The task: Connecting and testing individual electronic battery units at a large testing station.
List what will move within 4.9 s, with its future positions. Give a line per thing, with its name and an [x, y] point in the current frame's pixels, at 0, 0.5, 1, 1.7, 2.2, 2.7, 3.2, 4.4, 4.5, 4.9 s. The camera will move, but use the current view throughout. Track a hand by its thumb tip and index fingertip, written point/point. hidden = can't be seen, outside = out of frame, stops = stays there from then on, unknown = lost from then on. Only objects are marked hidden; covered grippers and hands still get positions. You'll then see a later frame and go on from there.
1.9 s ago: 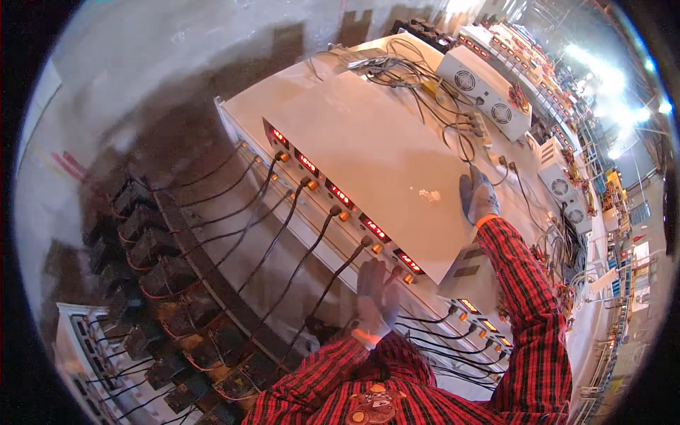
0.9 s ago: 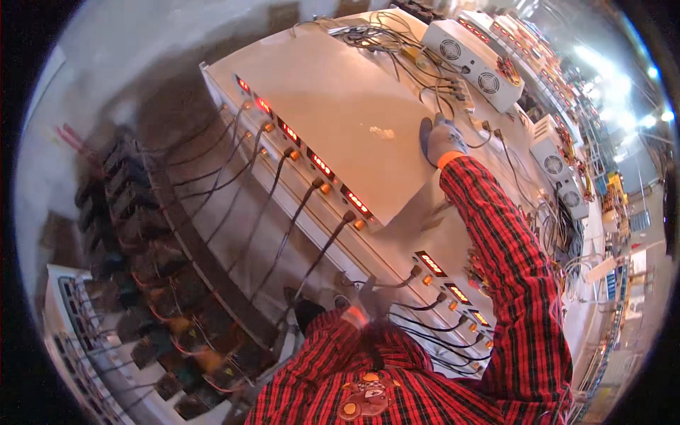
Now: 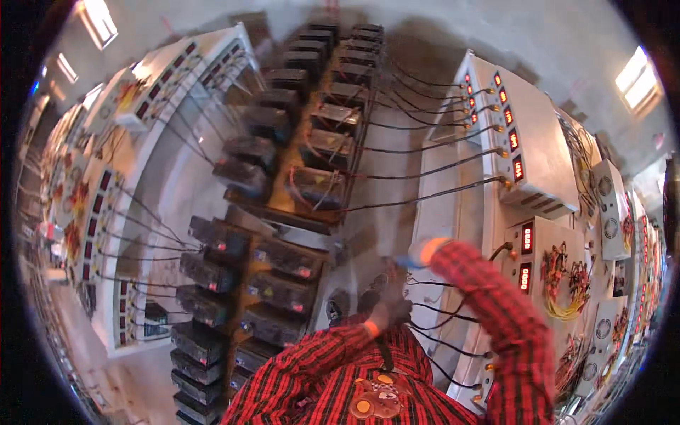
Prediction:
black test cable with red and black clip leads: [417, 271] [382, 270] [327, 266] [355, 245] [347, 223] [340, 240] [347, 243] [350, 247] [354, 245] [387, 251]

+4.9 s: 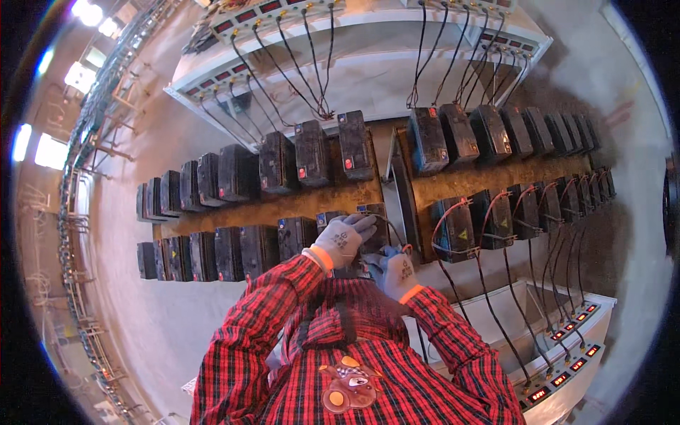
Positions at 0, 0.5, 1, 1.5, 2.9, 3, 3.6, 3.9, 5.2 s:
black test cable with red and black clip leads: hidden hidden hidden [408, 372] hidden hidden [334, 382] [351, 344] [355, 308]
left hand: [362, 243]/[373, 227] [362, 244]/[374, 228] [352, 279]/[368, 265] [318, 333]/[331, 331] unknown
right hand: [373, 269]/[370, 260] [370, 270]/[371, 262] [357, 303]/[362, 300] [391, 377]/[400, 379] unknown

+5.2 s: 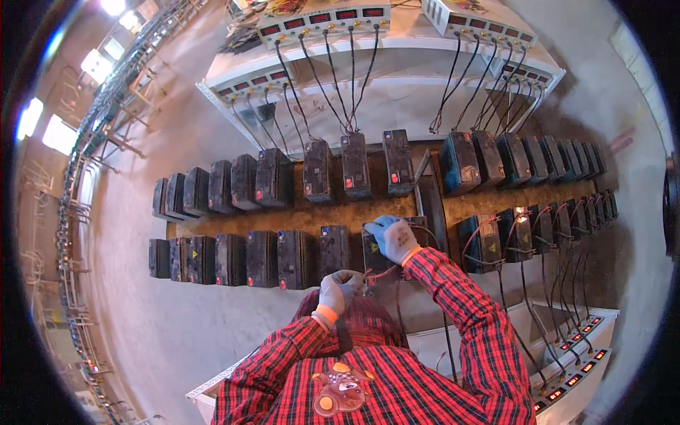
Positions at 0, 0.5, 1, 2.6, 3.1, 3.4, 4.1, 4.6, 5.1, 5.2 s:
black test cable with red and black clip leads: [399, 313] [405, 322] [411, 336] [413, 366] [413, 366] [413, 366] [413, 366] [413, 366] hidden hidden
black test cable with red and black clip leads: hidden hidden hidden hidden [391, 411] [372, 418] outside [253, 394] [300, 344] [305, 340]
left hand: [358, 278]/[361, 280] [358, 279]/[361, 280] [360, 279]/[363, 279] [373, 303]/[382, 294] [337, 333]/[345, 333] unknown
right hand: [376, 236]/[368, 225] [372, 241]/[368, 234] [376, 282]/[370, 272] [374, 328]/[376, 327] [383, 382]/[381, 384] unknown

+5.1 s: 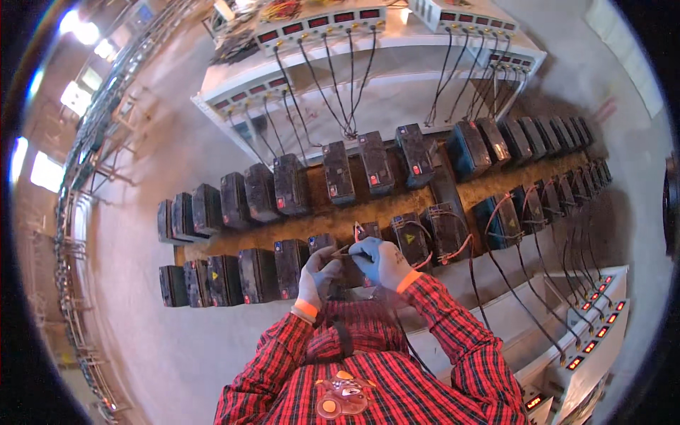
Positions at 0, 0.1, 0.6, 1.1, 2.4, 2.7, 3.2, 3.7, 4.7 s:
black test cable with red and black clip leads: [404, 335] [407, 330] [408, 313] [399, 289] [407, 303] [408, 306] [414, 320] [413, 328] [422, 333]
left hand: [336, 262]/[333, 249] [337, 257]/[331, 243] [361, 233]/[355, 224] [326, 260]/[321, 258] [353, 281]/[354, 277] [351, 277]/[353, 275] [364, 273]/[364, 262] [372, 281]/[374, 260] [359, 264]/[370, 252]
right hand: [361, 261]/[355, 250] [365, 256]/[361, 243] [393, 246]/[386, 227] [379, 228]/[372, 215] [363, 236]/[359, 230] [357, 264]/[349, 256] [385, 263]/[378, 251] [391, 257]/[389, 245] [370, 281]/[374, 279]

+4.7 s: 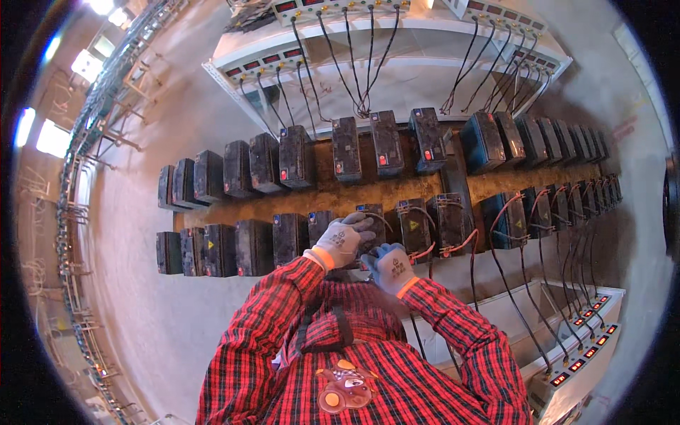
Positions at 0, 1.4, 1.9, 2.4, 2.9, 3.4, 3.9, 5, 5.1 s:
black test cable with red and black clip leads: [414, 324] [418, 353] stops
black test cable with red and black clip leads: hidden [404, 387] [390, 390] [369, 394] [333, 398] [322, 372] [353, 337] [357, 297] [359, 298]
left hand: [359, 245]/[371, 234] [347, 323]/[357, 321] unknown
right hand: [368, 264]/[372, 262] [416, 373]/[414, 376] unknown

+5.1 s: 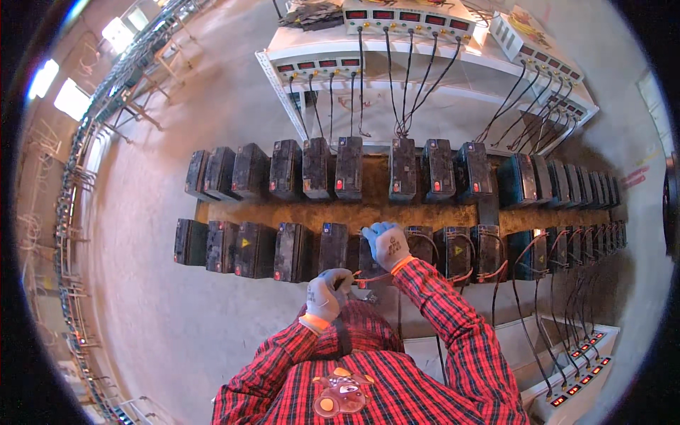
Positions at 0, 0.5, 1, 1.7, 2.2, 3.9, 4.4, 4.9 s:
black test cable with red and black clip leads: [399, 313] [401, 326] [402, 323] [400, 336] [398, 343] [391, 397] stops
black test cable with red and black clip leads: hidden hidden hidden hidden hidden [380, 391] [335, 415] hidden
left hand: [345, 284]/[349, 278] [349, 278]/[352, 275] [358, 276]/[367, 266] [353, 270]/[366, 264] [353, 271]/[367, 264] [335, 339]/[336, 341] [330, 345]/[326, 354] unknown
right hand: [369, 238]/[367, 228] [367, 277]/[361, 264] [384, 265]/[381, 253] [371, 281]/[370, 274] [370, 280]/[371, 275] [367, 368]/[371, 375] [338, 345]/[330, 354] unknown

